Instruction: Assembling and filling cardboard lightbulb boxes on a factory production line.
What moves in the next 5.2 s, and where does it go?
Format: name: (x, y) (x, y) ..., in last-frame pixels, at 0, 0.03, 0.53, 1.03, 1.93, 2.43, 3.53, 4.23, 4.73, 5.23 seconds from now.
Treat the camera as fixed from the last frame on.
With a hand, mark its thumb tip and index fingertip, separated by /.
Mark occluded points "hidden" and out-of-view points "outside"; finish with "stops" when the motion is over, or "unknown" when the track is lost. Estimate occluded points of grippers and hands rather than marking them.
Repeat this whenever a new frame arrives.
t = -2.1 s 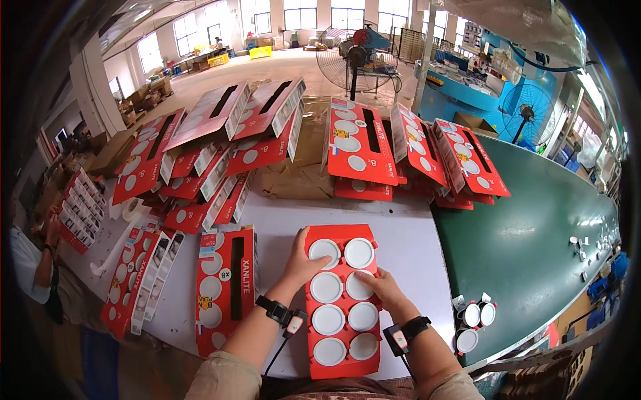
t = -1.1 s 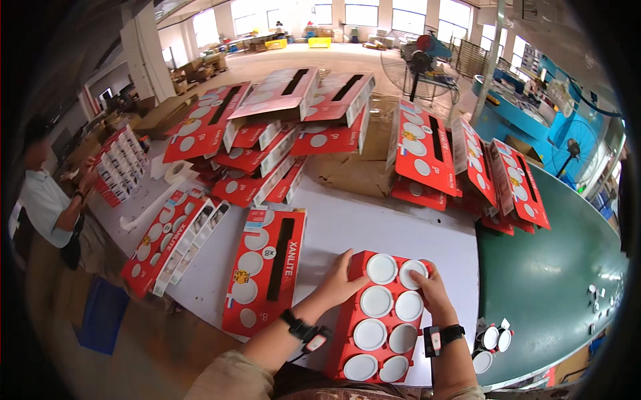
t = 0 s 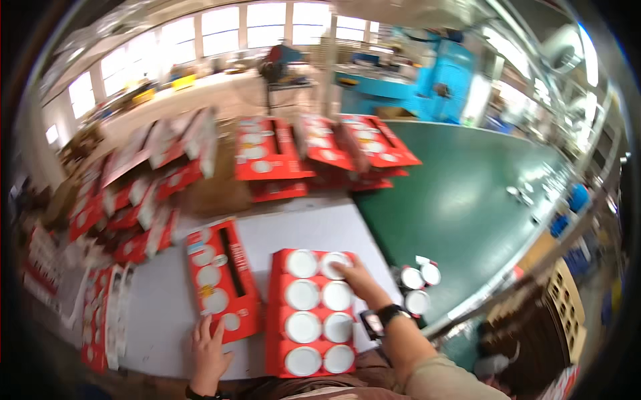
red cardboard tray with eight white lights: (316, 312) (315, 313) (306, 312) (301, 318) (282, 331) (289, 328) (305, 329) (301, 327) (278, 326) (280, 323)
red Xanlite lightbulb box: (220, 277) (223, 276) (223, 258) (212, 250) (221, 250) (221, 250) (221, 250) (221, 250) (221, 250) (216, 253)
left hand: (232, 353)/(222, 321) (232, 350)/(226, 320) (209, 303)/(209, 296) (225, 276)/(217, 270) (231, 307)/(207, 299) (254, 318)/(248, 316) (270, 317)/(261, 311) (268, 315)/(266, 313) (242, 317)/(242, 314) (244, 315)/(241, 313)
right hand: (334, 265)/(343, 258) (333, 265)/(340, 258) (325, 263)/(330, 257) (303, 267)/(309, 258) (265, 283)/(272, 271) (271, 283)/(277, 273) (291, 282)/(295, 273) (291, 283)/(297, 276) (258, 281)/(261, 277) (261, 274)/(266, 268)

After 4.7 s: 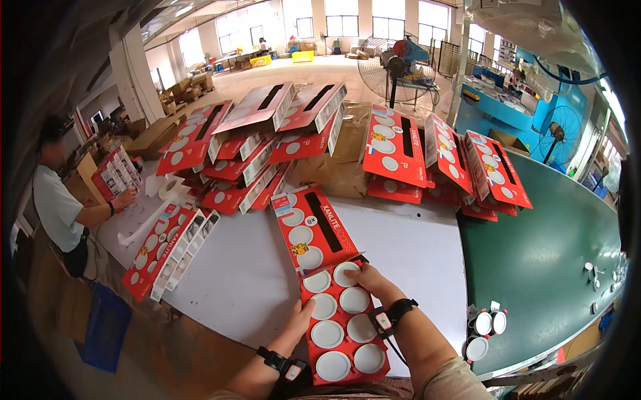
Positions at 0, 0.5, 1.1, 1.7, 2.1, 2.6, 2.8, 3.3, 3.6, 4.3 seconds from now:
red cardboard tray with eight white lights: (342, 320) (345, 318) (341, 315) (335, 305) (327, 301) (325, 302) (321, 302) (311, 281) stops
left hand: (312, 300)/(312, 296) (314, 299)/(311, 295) (310, 293)/(309, 294) (315, 316)/(312, 308) (304, 309)/(300, 303) (310, 327)/(301, 314) (306, 333)/(302, 324) (299, 326)/(295, 312) (294, 319)/(291, 306) (273, 301)/(276, 296)
right hand: (343, 271)/(347, 268) (349, 265)/(355, 261) (349, 262)/(357, 270) (348, 274)/(353, 282) (345, 283)/(354, 288) (343, 308)/(358, 306) (343, 306)/(354, 309) (343, 286)/(349, 289) (341, 269)/(347, 272) (339, 284)/(345, 288)

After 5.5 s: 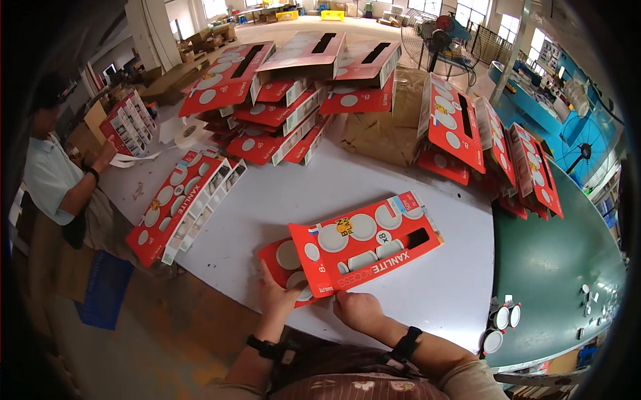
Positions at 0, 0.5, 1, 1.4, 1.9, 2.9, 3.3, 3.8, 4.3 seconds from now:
red cardboard tray with eight white lights: (320, 264) (321, 263) (320, 260) (320, 262) (350, 262) (346, 270) (340, 263) (343, 264) (341, 272)
red Xanlite lightbulb box: (366, 240) (368, 244) (367, 244) (366, 245) (349, 252) (340, 259) (335, 258) (337, 259) (333, 265)
left hand: (303, 284)/(259, 260) (299, 278)/(272, 254) (307, 273)/(298, 247) (293, 269)/(268, 249) (289, 256)/(292, 248) (277, 263)/(290, 261) (268, 263)/(281, 260) (274, 277)/(287, 270) (271, 291)/(283, 283)
right hand: (338, 304)/(343, 305) (388, 260)/(389, 258) (432, 226)/(429, 233) (431, 226)/(428, 232) (420, 231)/(417, 237) (408, 244)/(406, 247) (405, 248)/(405, 253) (406, 246)/(403, 251) (404, 251)/(399, 254)

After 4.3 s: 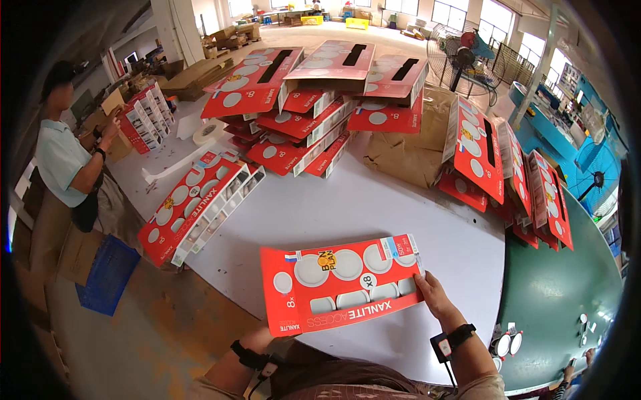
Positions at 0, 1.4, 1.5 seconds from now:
red cardboard tray with eight white lights: (353, 290) (179, 214) (178, 212)
red Xanlite lightbulb box: (346, 283) (174, 212) (174, 209)
left hand: (281, 304)/(293, 296) (181, 281)/(173, 263) (180, 277)/(171, 260)

